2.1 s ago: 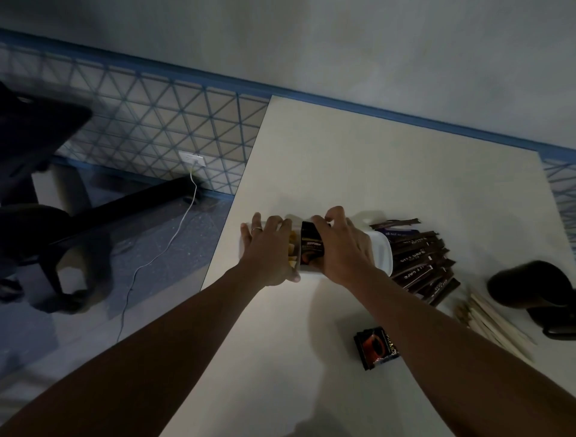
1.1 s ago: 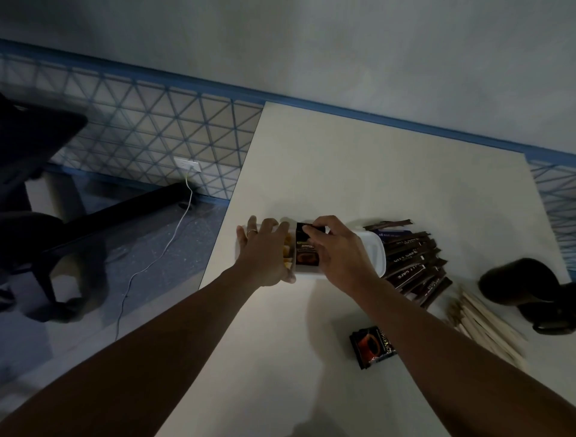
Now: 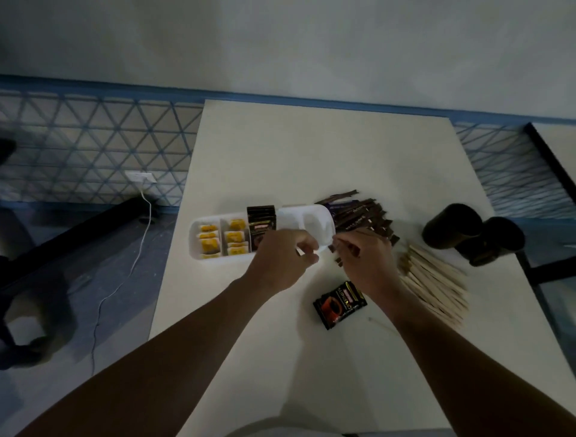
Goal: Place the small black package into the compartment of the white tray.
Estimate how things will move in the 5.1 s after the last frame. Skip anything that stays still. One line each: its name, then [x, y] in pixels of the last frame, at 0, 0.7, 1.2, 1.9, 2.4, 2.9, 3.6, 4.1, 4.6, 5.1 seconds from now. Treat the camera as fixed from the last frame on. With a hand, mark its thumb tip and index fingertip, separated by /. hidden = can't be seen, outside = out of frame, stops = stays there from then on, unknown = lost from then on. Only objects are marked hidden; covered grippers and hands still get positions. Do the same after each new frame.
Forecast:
small black coffee packets: [340, 304] [346, 300] [338, 292] [300, 239] [268, 227] [266, 223] [260, 226] [261, 231] [261, 235] [259, 237]
left hand: [318, 255]/[318, 248] [340, 317]/[331, 288] [335, 307]/[324, 288] [298, 242]/[300, 235] [271, 227]/[268, 233] [264, 231]/[261, 225] [244, 260]/[226, 210] stops
right hand: [339, 242]/[335, 240] [354, 303]/[355, 289] [346, 293]/[344, 289] [321, 229]/[319, 210] [285, 232]/[272, 234] [274, 227]/[267, 225] [273, 223]/[276, 229] [276, 231]/[273, 234] [274, 224]/[261, 217] [268, 242]/[254, 201]

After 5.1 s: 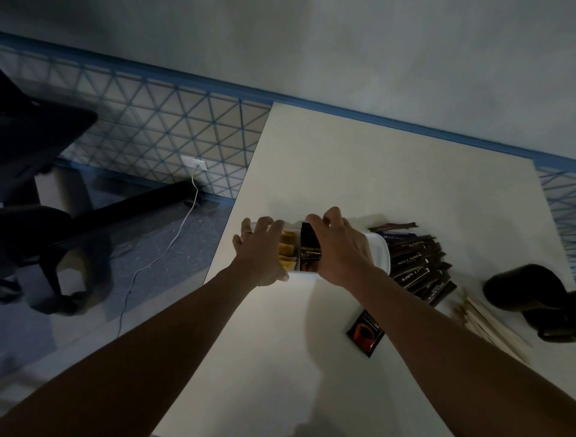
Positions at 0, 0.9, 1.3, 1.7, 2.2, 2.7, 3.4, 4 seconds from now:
small black coffee packets: [367, 332] [367, 332] [367, 332] [375, 330] [369, 335] [362, 294] [316, 255] [312, 257]
left hand: [290, 276]/[282, 223] [305, 262]/[294, 219] [364, 289]/[365, 284] [366, 338]/[361, 317] [361, 342]/[355, 325] [345, 295]/[343, 296] [293, 275]/[282, 224] [289, 275]/[280, 220]
right hand: [317, 263]/[312, 218] [334, 255]/[342, 229] [385, 291]/[385, 284] [368, 334]/[392, 309] [360, 343]/[367, 326] [357, 304]/[364, 287] [323, 253]/[324, 248] [318, 257]/[314, 247]

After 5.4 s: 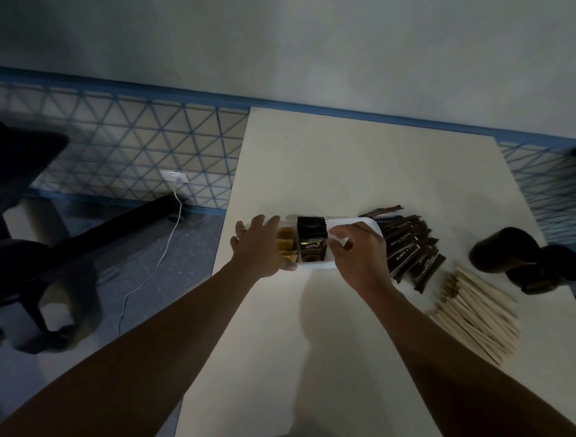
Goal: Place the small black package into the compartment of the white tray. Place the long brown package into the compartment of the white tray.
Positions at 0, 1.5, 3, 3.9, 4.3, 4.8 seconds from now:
bunch of long brown packets: hidden [401, 211] [401, 177] [365, 193] [342, 208] [339, 227]
bunch of long brown packets: hidden [425, 266] [438, 233] [384, 195] [356, 204] [348, 222]
left hand: [296, 265]/[276, 216] [404, 223]/[385, 213] [400, 184]/[389, 189] [368, 198]/[370, 202] [352, 213]/[347, 210] [342, 222]/[339, 202]
right hand: [331, 238]/[332, 231] [423, 252]/[434, 253] [441, 218]/[433, 226] [388, 187]/[378, 186] [356, 200]/[347, 194] [352, 213]/[342, 202]

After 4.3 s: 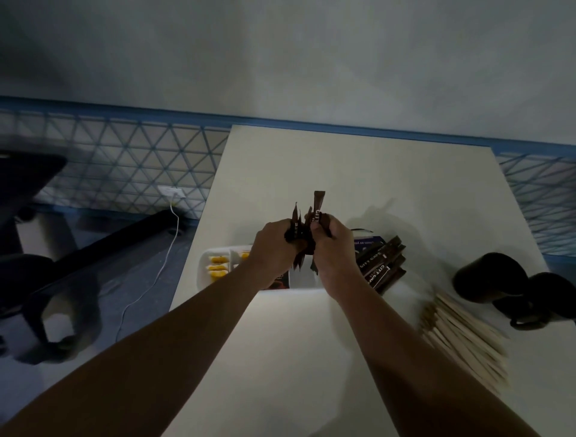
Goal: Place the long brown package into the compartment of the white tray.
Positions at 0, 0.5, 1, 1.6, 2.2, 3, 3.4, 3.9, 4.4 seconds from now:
bunch of long brown packets: [297, 234] [297, 253] [302, 247] stops
bunch of long brown packets: [317, 229] [312, 247] [310, 253] stops
bunch of long brown packets: hidden hidden hidden [369, 260] [378, 258] [381, 248] [381, 250] [379, 245] [381, 235]
bunch of long brown packets: hidden hidden hidden [380, 285] [389, 292] [392, 281] [389, 282] [397, 281] [412, 272]
left hand: [309, 239]/[306, 235] [303, 248]/[302, 226] [297, 233]/[297, 210] [357, 226]/[361, 220] [365, 264]/[367, 255] [371, 238]/[368, 238] [368, 251]/[367, 246] [373, 250]/[367, 244] [380, 240]/[374, 240]
right hand: [314, 225]/[303, 219] [313, 238]/[304, 226] [320, 241]/[316, 219] [394, 272]/[389, 279] [396, 276]/[399, 284] [397, 278]/[395, 286] [385, 284]/[388, 281] [400, 282]/[397, 283] [421, 255]/[411, 256]

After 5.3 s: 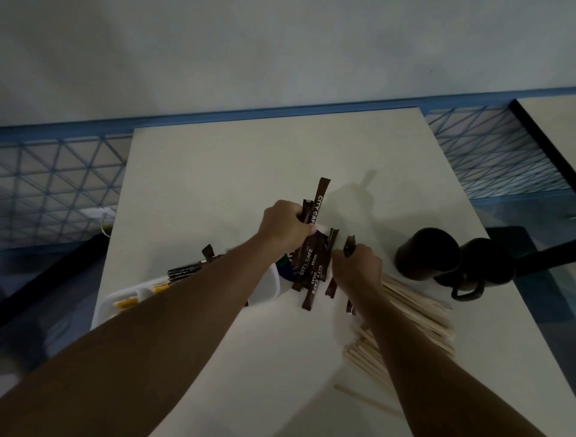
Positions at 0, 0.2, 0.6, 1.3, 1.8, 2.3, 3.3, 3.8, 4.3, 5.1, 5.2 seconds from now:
bunch of long brown packets: [310, 223] [305, 216] [257, 234] [210, 271] [209, 287] [206, 298] [215, 290] [218, 290] [219, 285] stops
bunch of long brown packets: [342, 268] [339, 248] [302, 245] [234, 252] [227, 279] [233, 281] [231, 283] [233, 284] [233, 277] stops
bunch of long brown packets: hidden hidden hidden [286, 288] [286, 288] [286, 288] [286, 288] [286, 288] [286, 288] [305, 280] [306, 278]
bunch of long brown packets: hidden hidden hidden [313, 267] [313, 267] [313, 267] [313, 267] [313, 267] [308, 293] [335, 266] [337, 262]
left hand: [315, 226]/[309, 224] [313, 223]/[307, 220] [267, 241]/[263, 230] [217, 266]/[218, 272] [212, 267]/[214, 258] [222, 285]/[204, 259] [219, 267]/[214, 274] [207, 254]/[218, 258] [254, 227]/[250, 214] [303, 249]/[298, 240] [306, 256]/[293, 240]
right hand: [337, 250]/[339, 256] [334, 228]/[330, 232] [293, 207]/[280, 209] [218, 233]/[211, 249] [224, 250]/[217, 246] [249, 273]/[238, 260] [230, 271]/[218, 242] [238, 267]/[218, 256] [316, 257]/[311, 253] [318, 280]/[332, 271] [326, 272]/[339, 264]

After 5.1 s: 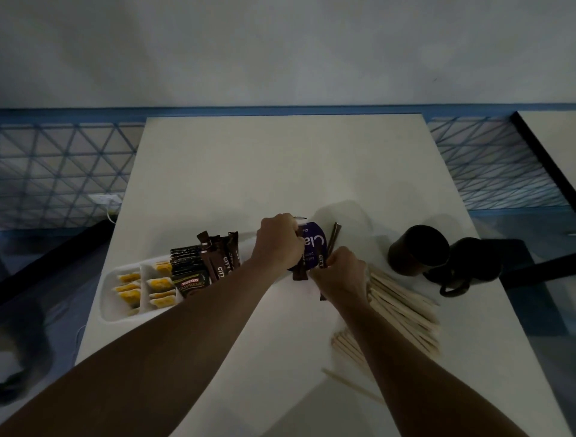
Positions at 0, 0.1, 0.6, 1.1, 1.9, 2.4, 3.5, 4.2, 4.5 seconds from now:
bunch of long brown packets: [300, 264] [301, 263] [310, 251] [309, 254] [316, 250] [312, 236] [184, 268] [187, 275] [191, 274]
bunch of long brown packets: [329, 256] [332, 252] [328, 246] [325, 248] [328, 249] [333, 245] [224, 254] [216, 266] [217, 266]
left hand: [300, 238]/[295, 229] [303, 245]/[291, 229] [307, 245]/[299, 241] [307, 249]/[306, 250] [306, 255]/[302, 252] [309, 238]/[311, 244] [215, 258]/[217, 262] [203, 252]/[204, 249] [210, 246]/[210, 230]
right hand: [313, 269]/[327, 262] [321, 263]/[334, 256] [324, 236]/[335, 247] [317, 246]/[328, 247] [327, 253]/[329, 258] [333, 238]/[331, 235] [225, 251]/[220, 252] [228, 250]/[225, 244] [222, 252]/[221, 249]

